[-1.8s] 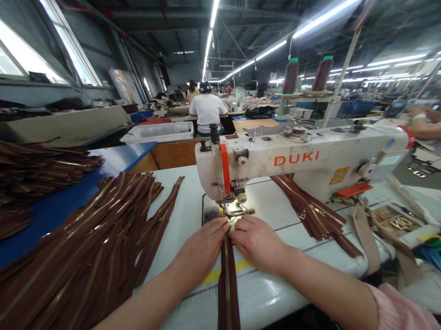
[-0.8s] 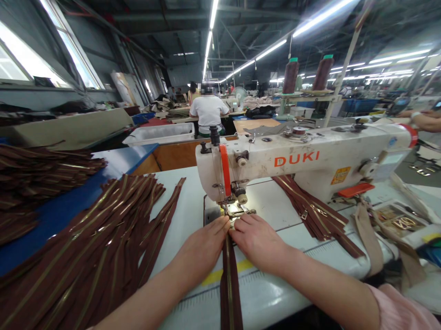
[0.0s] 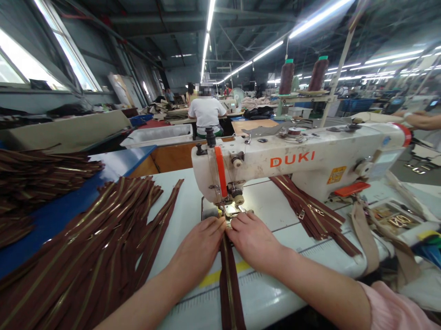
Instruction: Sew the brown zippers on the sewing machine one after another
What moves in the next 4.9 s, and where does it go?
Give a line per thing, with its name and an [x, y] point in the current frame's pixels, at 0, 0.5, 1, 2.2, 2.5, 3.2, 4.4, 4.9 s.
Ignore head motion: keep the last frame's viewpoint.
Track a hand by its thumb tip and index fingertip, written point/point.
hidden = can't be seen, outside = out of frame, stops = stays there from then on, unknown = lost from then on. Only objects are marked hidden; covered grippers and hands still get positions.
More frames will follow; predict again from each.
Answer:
brown zipper with gold teeth: [229, 280] [225, 279] [226, 280] [226, 274] stops

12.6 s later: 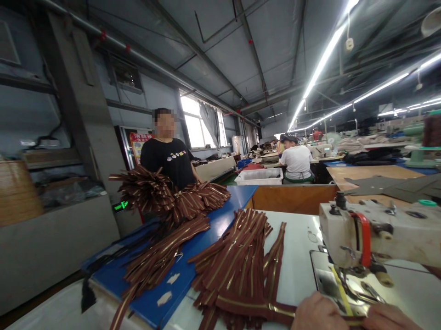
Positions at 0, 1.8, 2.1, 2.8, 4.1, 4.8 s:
brown zipper with gold teeth: [279, 313] hidden hidden [280, 309] [290, 303] [290, 305]

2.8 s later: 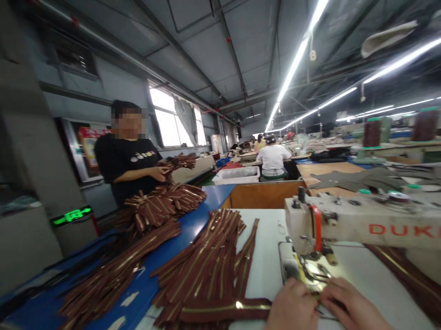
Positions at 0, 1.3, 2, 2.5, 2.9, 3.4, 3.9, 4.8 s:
brown zipper with gold teeth: [248, 309] [257, 301] [257, 303] [312, 287] outside outside outside outside
left hand: [318, 315]/[317, 314] [304, 297]/[320, 302] [302, 297]/[318, 301] [304, 297]/[319, 302] [311, 301]/[323, 314] [305, 305]/[320, 305] [299, 292]/[316, 288] [306, 291]/[315, 282]

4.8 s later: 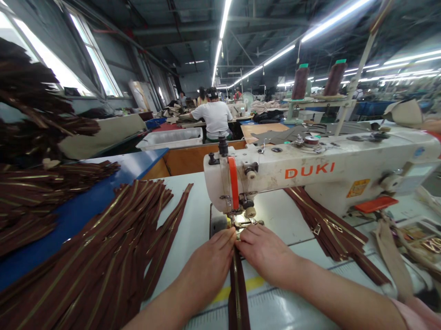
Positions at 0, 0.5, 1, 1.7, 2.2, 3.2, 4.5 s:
brown zipper with gold teeth: [237, 288] [237, 284] [236, 282] [236, 282] [236, 279] [241, 280] [244, 284]
left hand: [228, 251]/[238, 238] [226, 251]/[237, 239] [227, 246]/[238, 234] [226, 246]/[237, 236] [226, 245]/[239, 239] outside/[256, 312] [244, 313]/[262, 309]
right hand: [241, 253]/[239, 250] [240, 252]/[239, 250] [239, 250]/[240, 249] [239, 248]/[239, 246] [240, 247]/[238, 245] [258, 286]/[252, 288] [251, 287]/[249, 289]

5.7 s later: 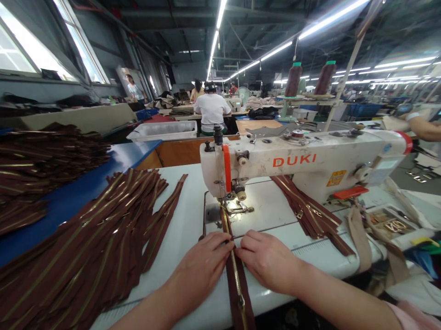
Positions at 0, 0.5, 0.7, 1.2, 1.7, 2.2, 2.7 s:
brown zipper with gold teeth: [235, 271] [235, 268] [234, 266] [234, 263] [232, 260] [226, 257] [224, 257]
left hand: [226, 252]/[238, 248] [224, 253]/[237, 248] [224, 254]/[238, 249] [222, 249]/[235, 245] [221, 231]/[231, 226] [220, 230]/[228, 224] [225, 227]/[229, 221]
right hand: [243, 258]/[241, 261] [243, 259]/[239, 260] [242, 258]/[239, 260] [240, 255]/[237, 255] [235, 232]/[234, 233] [232, 222]/[230, 222] [234, 224]/[232, 225]

